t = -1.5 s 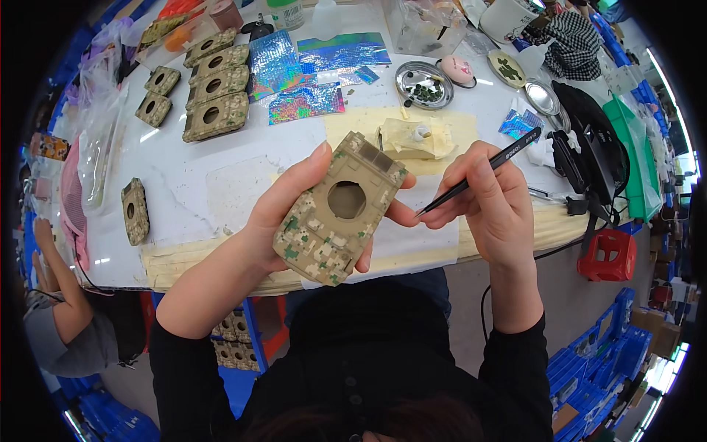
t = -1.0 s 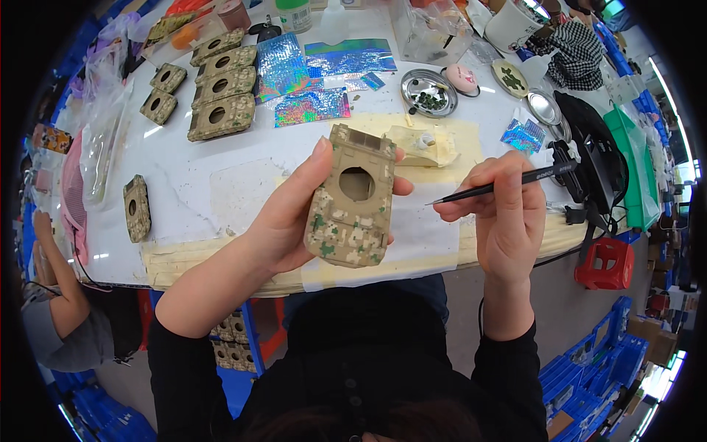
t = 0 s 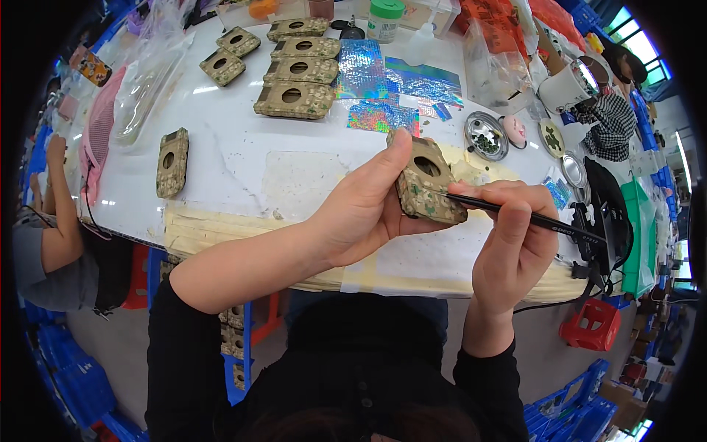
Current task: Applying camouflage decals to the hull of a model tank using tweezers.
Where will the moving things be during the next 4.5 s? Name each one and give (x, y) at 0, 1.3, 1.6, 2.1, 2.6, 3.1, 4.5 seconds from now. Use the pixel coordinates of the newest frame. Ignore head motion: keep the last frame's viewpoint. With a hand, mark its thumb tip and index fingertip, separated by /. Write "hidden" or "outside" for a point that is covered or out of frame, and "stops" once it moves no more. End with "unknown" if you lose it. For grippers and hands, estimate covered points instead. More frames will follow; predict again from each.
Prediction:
camouflage model tank hull: (426, 179) (426, 180) (426, 179) (426, 179) (425, 180) (425, 180) (416, 169)
black tweezers: (523, 217) (516, 222) (516, 223) (514, 231) (516, 231) (515, 231) (551, 233)
left hand: (395, 121)/(449, 152) (392, 120)/(449, 152) (393, 121)/(450, 153) (392, 120)/(449, 152) (393, 120)/(449, 153) (393, 122)/(448, 155) (377, 116)/(433, 152)
right hand: (523, 206)/(488, 196) (516, 211)/(486, 199) (518, 211)/(487, 199) (498, 218)/(484, 201) (504, 219)/(484, 199) (506, 216)/(484, 201) (560, 242)/(531, 203)

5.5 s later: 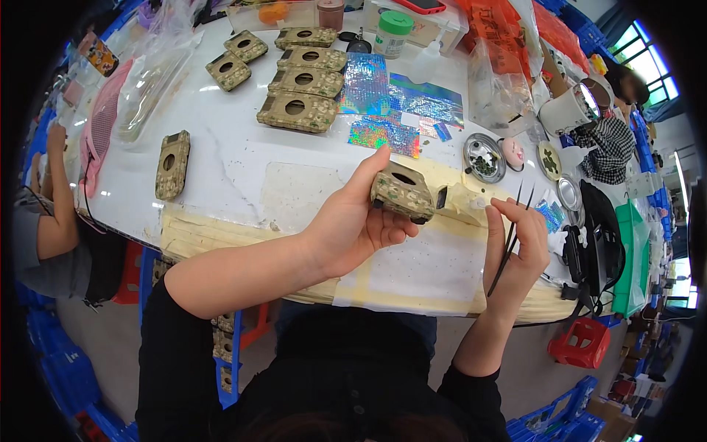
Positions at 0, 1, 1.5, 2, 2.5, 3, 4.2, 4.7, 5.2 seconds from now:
camouflage model tank hull: (402, 191) (411, 205) (410, 206) (402, 195) (393, 192) (384, 184) (382, 184) (383, 185) (388, 191)
black tweezers: (509, 243) (497, 236) (497, 238) (513, 232) (522, 274) (519, 282) (483, 320) (502, 306) (525, 270)
yellow-handled glue needle: (485, 207) (452, 207) (452, 209) (488, 203) stops
left hand: (380, 146)/(416, 184) (390, 154)/(430, 196) (390, 155)/(429, 197) (383, 146)/(417, 181) (379, 147)/(417, 179) (372, 142)/(413, 174) (370, 140)/(410, 175) (371, 141)/(411, 177) (372, 145)/(420, 179)
right hand: (495, 210)/(503, 206) (474, 206)/(467, 202) (472, 205)/(472, 200) (498, 201)/(507, 201) (514, 265)/(527, 235) (498, 276)/(497, 270) (459, 297)/(475, 292) (477, 289)/(487, 285) (524, 260)/(508, 266)

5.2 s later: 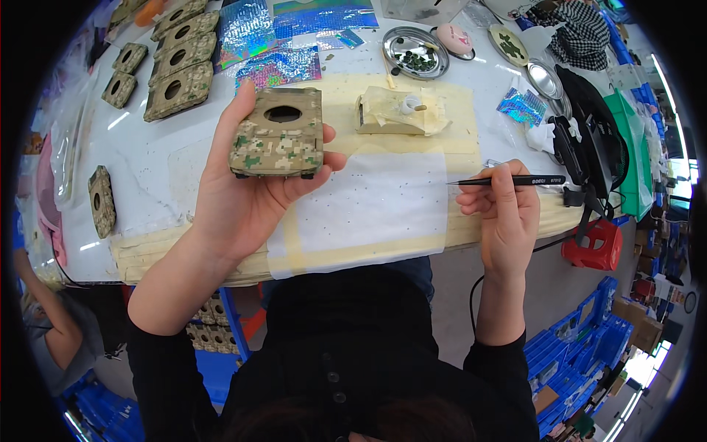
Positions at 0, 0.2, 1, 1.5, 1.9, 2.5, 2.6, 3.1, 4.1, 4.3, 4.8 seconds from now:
camouflage model tank hull: (278, 133) (285, 137) (295, 164) (295, 168) (297, 175) (318, 193) (318, 193) (318, 196) (316, 157) (308, 141) (307, 136)
black tweezers: (508, 181) (498, 171) (432, 239) (455, 235) (507, 172) (496, 154) (496, 153) (490, 152) (510, 149) (465, 169) (438, 165)
left hand: (237, 89)/(317, 102) (238, 90)/(320, 102) (241, 87)/(359, 107) (243, 86)/(357, 106) (247, 86)/(365, 106) (269, 94)/(372, 126) (271, 96)/(370, 127) (270, 98)/(368, 127) (254, 83)/(360, 99) (243, 81)/(345, 92) (240, 81)/(342, 91)
right hand: (504, 168)/(485, 179) (500, 156)/(478, 168) (389, 215)/(419, 202) (405, 206)/(435, 183) (502, 165)/(483, 148) (484, 139)/(460, 148) (483, 138)/(459, 147) (478, 137)/(457, 151) (519, 132)/(472, 133) (441, 156)/(414, 141) (395, 154)/(392, 135)

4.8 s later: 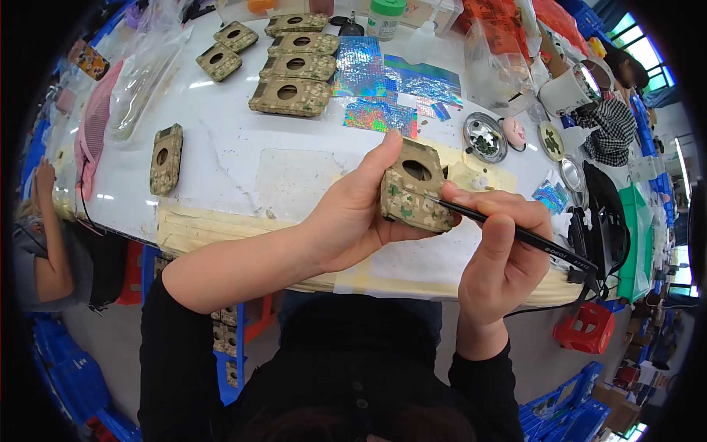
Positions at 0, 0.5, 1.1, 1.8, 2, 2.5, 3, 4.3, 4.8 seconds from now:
camouflage model tank hull: (416, 186) (416, 185) (415, 185) (415, 185) (415, 185) (413, 183) (403, 172) (411, 187) (411, 185)
black tweezers: (513, 231) (512, 232) (512, 233) (511, 235) (511, 235) (541, 241) (514, 228) stops
yellow-handled glue needle: (489, 188) (489, 188) (489, 188) (489, 188) (489, 188) (489, 188) (489, 188) (466, 192) (473, 193)

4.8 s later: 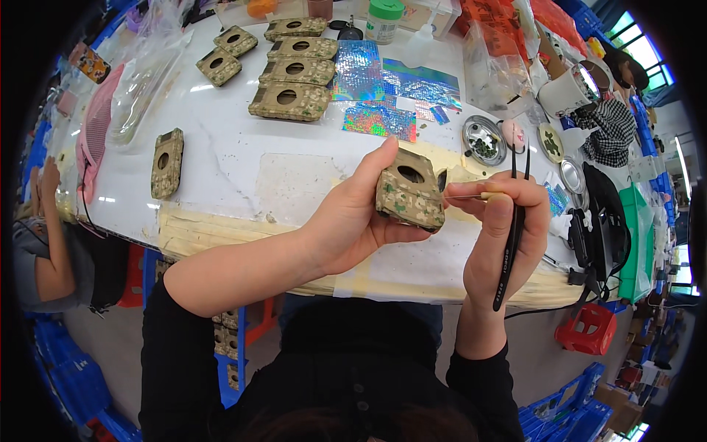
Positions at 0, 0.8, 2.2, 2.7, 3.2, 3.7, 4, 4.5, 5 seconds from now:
camouflage model tank hull: (410, 189) (409, 191) (394, 148) (367, 108) (358, 102) (380, 126) (374, 138) (371, 149) (362, 147)
black tweezers: (513, 230) (507, 227) (544, 272) (550, 268) (546, 249) (483, 270) (479, 256) (488, 268) (526, 277)
yellow-handled glue needle: (471, 197) (464, 196) (483, 189) stops
left hand: (383, 134)/(433, 170) (384, 135)/(434, 170) (361, 94)/(414, 128) (350, 75)/(402, 100) (341, 72)/(394, 94) (362, 89)/(412, 113) (357, 100)/(409, 122) (354, 104)/(407, 128) (355, 110)/(406, 128)
right hand: (503, 196)/(491, 186) (491, 193)/(481, 188) (565, 244)/(557, 214) (576, 245)/(561, 213) (566, 251)/(561, 204) (450, 258)/(462, 243) (446, 247)/(450, 236) (466, 253)/(463, 248) (506, 268)/(503, 259)

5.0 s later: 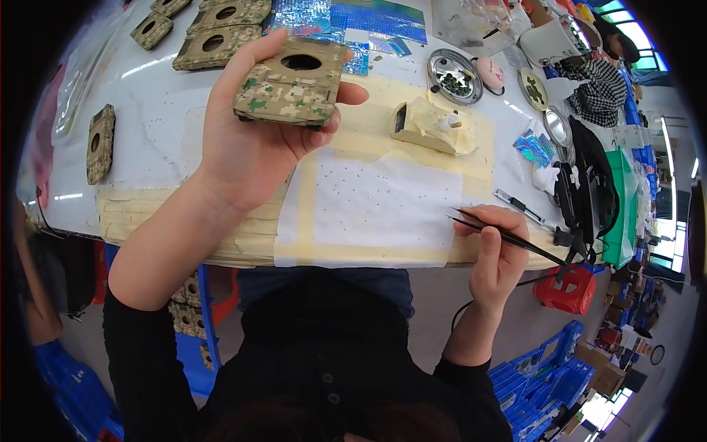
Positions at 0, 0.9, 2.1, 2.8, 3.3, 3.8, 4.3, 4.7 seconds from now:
black tweezers: (510, 236) (510, 214) (509, 213) (507, 214) (507, 215) (508, 213) (508, 212) hidden
right hand: (486, 226)/(481, 214) (487, 209)/(480, 210) (495, 206)/(484, 207) stops

